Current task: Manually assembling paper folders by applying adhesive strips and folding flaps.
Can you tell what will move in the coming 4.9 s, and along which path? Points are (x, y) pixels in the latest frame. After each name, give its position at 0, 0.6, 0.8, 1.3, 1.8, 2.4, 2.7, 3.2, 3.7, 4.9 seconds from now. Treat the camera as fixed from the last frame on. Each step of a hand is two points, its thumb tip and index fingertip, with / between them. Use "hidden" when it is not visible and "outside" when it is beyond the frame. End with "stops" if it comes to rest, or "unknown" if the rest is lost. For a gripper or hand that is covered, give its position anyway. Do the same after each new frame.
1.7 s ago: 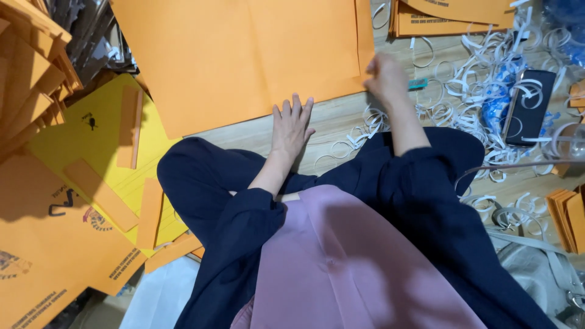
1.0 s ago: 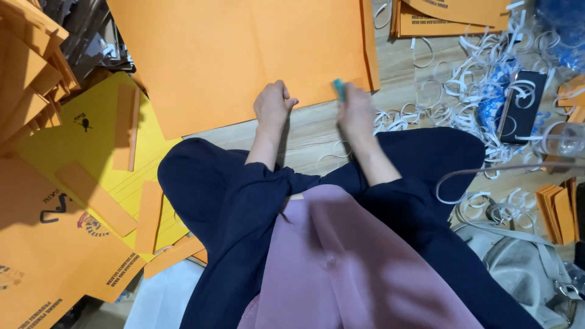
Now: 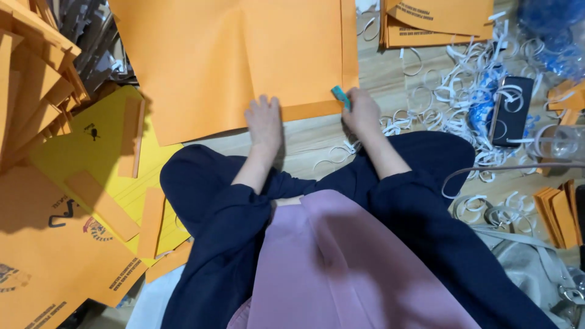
orange paper folder: (239, 50) (245, 55) (251, 64) (380, 13) (254, 33) (239, 43) (239, 46) (238, 33) (267, 35) (258, 66)
green lighter: (341, 97) (371, 68) (370, 62) (492, 44) (256, 112) (324, 94) (301, 112) (321, 24) hidden hidden
left hand: (274, 109)/(277, 101) (329, 143)/(331, 115) (326, 150)/(331, 124) (334, 161)/(337, 138) (303, 129)/(295, 121) (272, 122)/(226, 124) (296, 121)/(279, 95) (298, 121)/(276, 96) (285, 147)/(285, 121) (229, 111)/(225, 101)
right hand: (348, 107)/(349, 98) (364, 75)/(373, 75) (355, 77)/(367, 77) (453, 37)/(470, 42) (240, 115)/(243, 116) (324, 100)/(326, 90) (304, 117)/(308, 110) (326, 34)/(330, 27) (347, 6)/(366, 4) (339, 82)/(334, 77)

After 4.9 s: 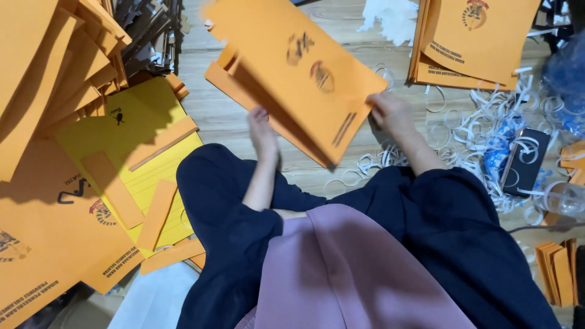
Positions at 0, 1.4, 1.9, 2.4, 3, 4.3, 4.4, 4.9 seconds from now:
orange paper folder: (297, 78) (231, 17) hidden hidden outside outside outside outside
stack of orange folders: (53, 69) (53, 69) (53, 69) (53, 69) (53, 69) outside outside outside
left hand: (261, 116)/(258, 106) outside unknown
right hand: (372, 104)/(368, 100) (492, 33)/(560, 4) (374, 116)/(392, 90) (359, 120)/(370, 96) (360, 124)/(367, 107) outside outside outside

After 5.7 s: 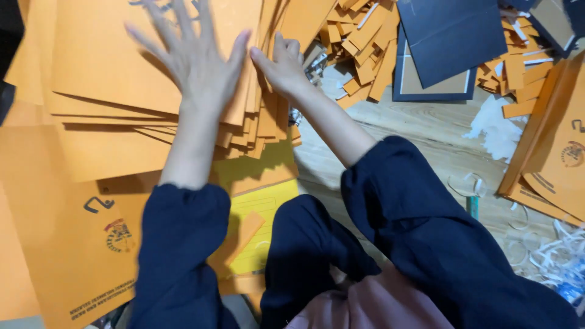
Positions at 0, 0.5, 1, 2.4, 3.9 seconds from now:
orange paper folder: (151, 46) (151, 44) (191, 74) stops
stack of orange folders: (160, 87) (156, 79) (196, 90) stops
orange paper folder: (560, 146) (560, 146) outside (423, 144) (454, 147)
left hand: (188, 89)/(184, 68) (239, 48)/(198, 13) (247, 54)/(220, 24) (339, 173)/(341, 170) (364, 180)/(371, 177)
right hand: (254, 49)/(279, 32) (431, 99)/(435, 88) (560, 180)/(584, 179) (540, 187)/(540, 174) (392, 193)/(391, 190)

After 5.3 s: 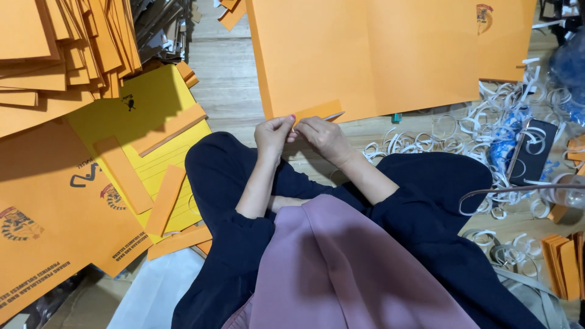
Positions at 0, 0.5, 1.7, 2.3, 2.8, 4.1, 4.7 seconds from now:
orange adhesive paper strip: (313, 115) (312, 114) hidden (222, 57) stops
orange adhesive paper strip: hidden hidden (229, 1) (276, 66) (333, 98) (327, 107) (325, 104)
left hand: (292, 117)/(291, 120) (293, 114)/(293, 116) (225, 14)/(218, 10) (247, 57)/(252, 50) (305, 116)/(303, 116) (304, 112)/(305, 116) (304, 109)/(305, 111)
right hand: (298, 127)/(299, 127) (303, 124)/(301, 123) (337, 117)/(349, 84) (337, 100)/(349, 68) (342, 99)/(343, 106) (311, 119)/(312, 119) (311, 117)/(311, 115)

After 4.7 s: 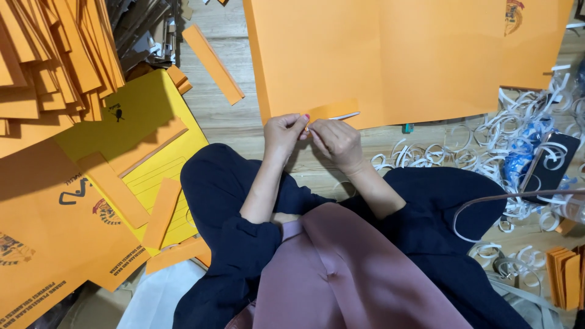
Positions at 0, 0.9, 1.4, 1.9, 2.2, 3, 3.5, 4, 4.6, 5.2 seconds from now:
orange adhesive paper strip: (327, 114) (328, 112) (329, 111) (275, 85) (299, 71) (338, 94) (334, 121) stops
left hand: (305, 118)/(307, 119) (306, 118)/(307, 117) (309, 118)/(311, 119) (249, 111)/(250, 109) (306, 109)/(299, 117) (291, 123)/(290, 108) (295, 137)/(294, 124) (296, 133)/(289, 130) stops
right hand: (312, 131)/(312, 127) (315, 131)/(315, 128) (314, 130)/(317, 126) (564, 114)/(582, 116) (320, 129)/(331, 112) (374, 100)/(378, 103) (369, 114)/(372, 112) (367, 116)/(371, 114) (365, 119)/(369, 116) (363, 121)/(368, 119)

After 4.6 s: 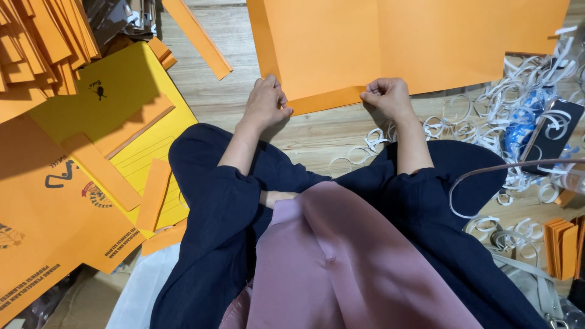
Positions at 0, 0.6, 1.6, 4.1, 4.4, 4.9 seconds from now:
orange paper folder: (379, 42) (379, 42) (395, 5) outside (402, 3) (296, 15)
orange adhesive paper strip: (197, 37) (197, 37) (197, 37) (161, 24) (132, 64) (165, 82)
orange adhesive paper strip: (326, 100) (325, 102) (338, 103) hidden hidden outside
left hand: (289, 112)/(280, 111) (289, 111)/(281, 112) (290, 108)/(288, 92) (207, 57)/(200, 58) (175, 87)/(160, 73) (240, 115)/(152, 96)
right hand: (361, 98)/(366, 94) (360, 100)/(364, 97) (320, 136)/(353, 103) outside (513, 32)/(531, 14) (393, 38)/(394, 35)

